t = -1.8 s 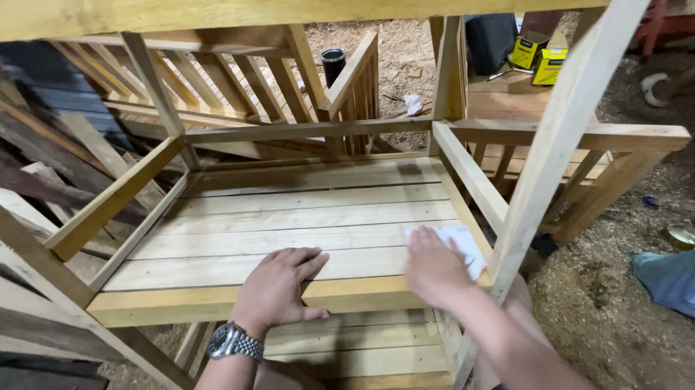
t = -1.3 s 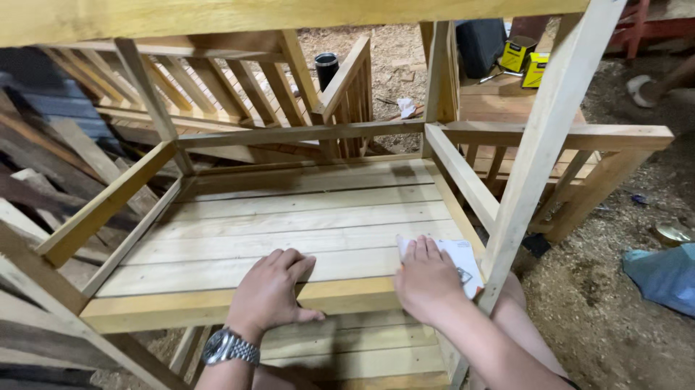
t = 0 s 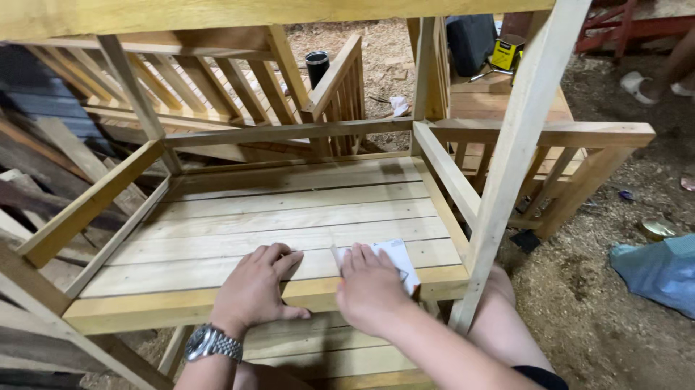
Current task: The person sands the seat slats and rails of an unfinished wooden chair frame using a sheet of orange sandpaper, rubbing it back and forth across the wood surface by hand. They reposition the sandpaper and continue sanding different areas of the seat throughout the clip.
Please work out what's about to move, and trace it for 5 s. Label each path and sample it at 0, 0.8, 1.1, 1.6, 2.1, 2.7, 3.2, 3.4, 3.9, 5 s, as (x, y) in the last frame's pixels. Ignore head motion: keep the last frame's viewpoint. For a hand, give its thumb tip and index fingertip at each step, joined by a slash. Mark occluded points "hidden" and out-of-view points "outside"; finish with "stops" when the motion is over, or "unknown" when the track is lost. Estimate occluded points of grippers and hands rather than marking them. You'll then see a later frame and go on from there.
folded orange sandpaper with white backing: (386, 262) (413, 254) (436, 250) (425, 258) (431, 255) (437, 256) (331, 267) (324, 256) (290, 257) (356, 248)
left hand: (308, 318)/(301, 252) (310, 319)/(302, 251) (312, 321)/(304, 251) (311, 320)/(303, 250) (311, 320)/(303, 250) (312, 318)/(303, 251) (303, 277)/(302, 235) (317, 265)/(312, 248) (338, 266)/(334, 259) (401, 268)/(404, 259)
right hand: (347, 282)/(357, 258) (369, 267)/(378, 252) (398, 256)/(393, 238) (387, 276)/(383, 242) (393, 271)/(391, 238) (392, 265)/(395, 234) (326, 289)/(316, 270) (358, 275)/(354, 248) (402, 269)/(397, 255) (407, 302)/(406, 294)

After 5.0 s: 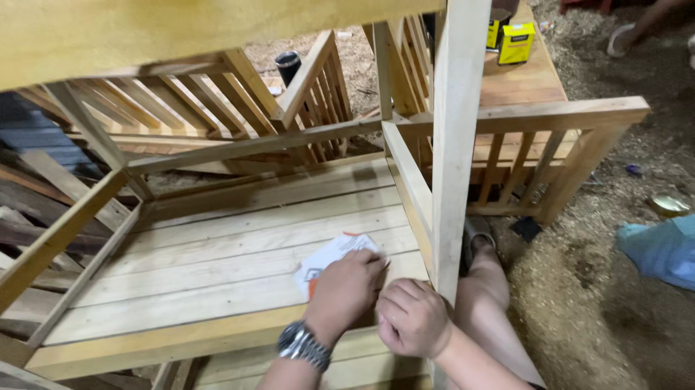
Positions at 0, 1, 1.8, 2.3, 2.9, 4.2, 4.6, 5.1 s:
folded orange sandpaper with white backing: (331, 259) (333, 255) (361, 236) (336, 246) (273, 260) (200, 302) (163, 312) (168, 308)
left hand: (379, 276)/(383, 265) (375, 283)/(386, 269) (400, 248)/(413, 242) (377, 258)/(385, 253) (318, 259)/(318, 262) (251, 297)/(258, 291) (227, 293)/(230, 287) (232, 284)/(235, 283)
right hand: (383, 315)/(382, 306) (382, 314)/(385, 310) (381, 313)/(382, 308) (381, 311)/(383, 305) (371, 284)/(372, 260) (340, 246)/(335, 233) (329, 248)/(329, 236) (326, 248)/(326, 234)

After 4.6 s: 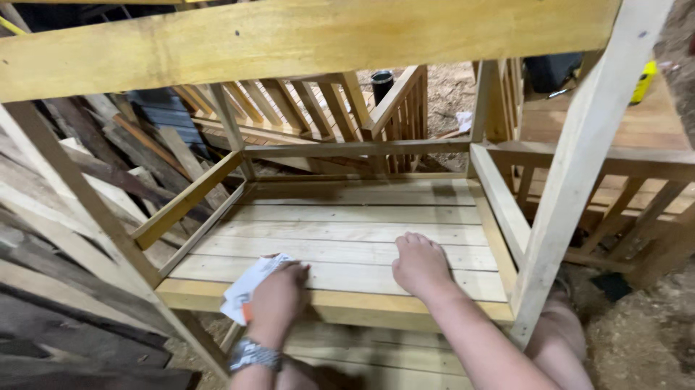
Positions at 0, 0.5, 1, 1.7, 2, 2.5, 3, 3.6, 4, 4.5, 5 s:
folded orange sandpaper with white backing: (251, 284) (255, 282) (294, 277) (249, 273) (293, 281) (299, 276) (309, 273) (281, 269) (292, 266) (293, 265) (338, 266)
left hand: (304, 281)/(307, 276) (309, 274)/(311, 274) (337, 283)/(347, 277) (303, 266)/(306, 264) (336, 280)/(344, 276) (348, 276)/(355, 274) (355, 269)/(356, 272) (332, 261)/(337, 262) (344, 264)/(348, 263) (342, 260)/(348, 260) (372, 254)/(374, 260)
right hand: (401, 261)/(403, 249) (399, 260)/(400, 246) (394, 253)/(395, 240) (394, 244)/(394, 227) (392, 248)/(393, 228) (393, 251)/(393, 231) (392, 253)/(393, 232) (389, 255)/(392, 234) (390, 254)/(392, 233) (395, 250)/(393, 233) (398, 222)/(389, 219)

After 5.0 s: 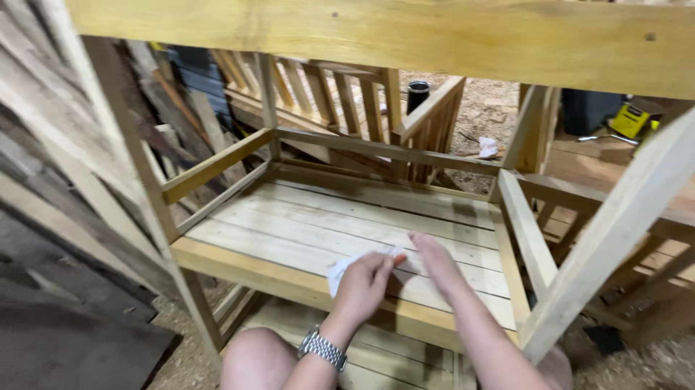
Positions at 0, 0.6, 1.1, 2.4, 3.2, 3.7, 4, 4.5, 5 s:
folded orange sandpaper with white backing: (354, 266) (429, 226) (365, 244) (384, 249) (436, 259) (403, 248) (492, 278) (470, 262) (382, 253)
left hand: (390, 262)/(390, 268) (312, 238)/(308, 231) (290, 244)/(291, 231) (293, 243)/(293, 235) (296, 245)/(295, 239) (298, 247)/(299, 243) (303, 252)/(302, 247) (291, 249)/(291, 240) (279, 245)/(277, 238)
right hand: (417, 236)/(407, 231) (428, 241)/(414, 224) (332, 268)/(329, 242) (348, 267)/(345, 243) (392, 265)/(392, 240) (358, 255)/(364, 235) (436, 273)/(447, 248) (420, 258)/(429, 234) (328, 262)/(347, 235)

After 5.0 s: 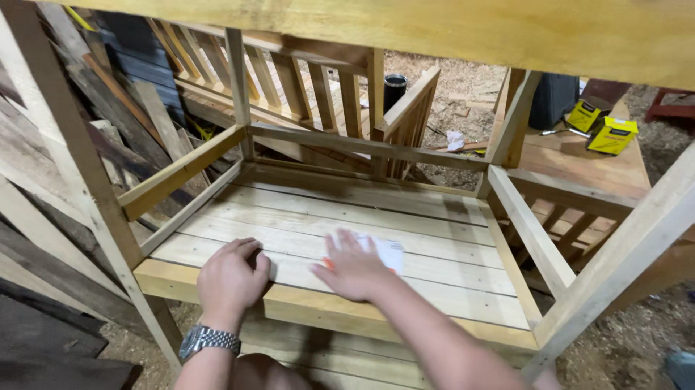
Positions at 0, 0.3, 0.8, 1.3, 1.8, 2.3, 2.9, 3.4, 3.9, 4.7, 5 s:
folded orange sandpaper with white backing: (371, 253) (451, 277) (415, 275) (337, 263) (290, 243) (292, 246) (284, 246) (274, 246) (244, 239) (273, 246) (219, 225)
left hand: (262, 253)/(257, 245) (268, 255)/(262, 245) (260, 252)/(259, 246) (248, 253)/(247, 241) (214, 264)/(162, 268) (189, 268)/(172, 290) (161, 254)/(133, 281) (160, 265)/(142, 277) (163, 266)/(143, 274) (163, 265)/(138, 272) (169, 260)/(137, 275)
right hand: (316, 268)/(332, 237) (392, 287)/(404, 248) (369, 307)/(368, 260) (303, 307)/(297, 262) (254, 274)/(243, 248) (261, 278)/(246, 251) (258, 281)/(246, 249) (263, 271)/(236, 253) (231, 268)/(207, 250) (259, 271)/(229, 253) (189, 255)/(179, 234)

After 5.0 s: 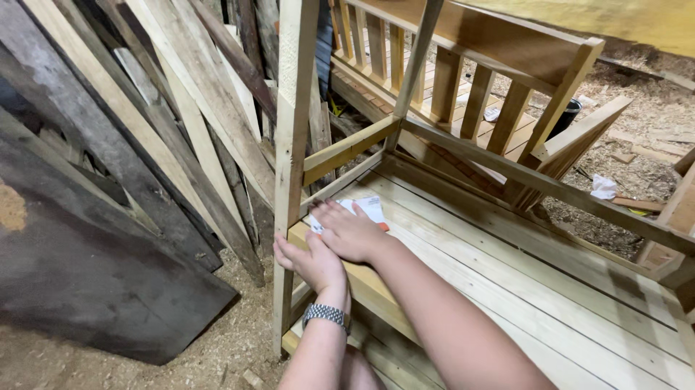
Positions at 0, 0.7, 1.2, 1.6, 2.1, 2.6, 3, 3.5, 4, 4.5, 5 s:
folded orange sandpaper with white backing: (354, 213) (364, 222) (365, 218) (387, 235) (382, 247) (364, 239) (355, 233) (349, 226) (345, 225) (347, 227) (351, 231)
left hand: (306, 232)/(277, 234) (306, 231)/(278, 233) (307, 232)/(277, 233) (307, 233)/(280, 233) (287, 249)/(281, 233) (288, 242)/(305, 240) (282, 234)/(309, 229) (282, 236)/(311, 232) (285, 236)/(308, 229) (285, 235)/(313, 231) (285, 237)/(314, 234)
right hand: (323, 233)/(317, 209) (338, 240)/(331, 213) (328, 228)/(330, 203) (356, 257)/(346, 226) (355, 273)/(341, 240) (332, 271)/(323, 235) (314, 266)/(308, 227) (311, 252)/(300, 233) (311, 254)/(298, 233) (306, 256)/(296, 230) (311, 257)/(304, 230)

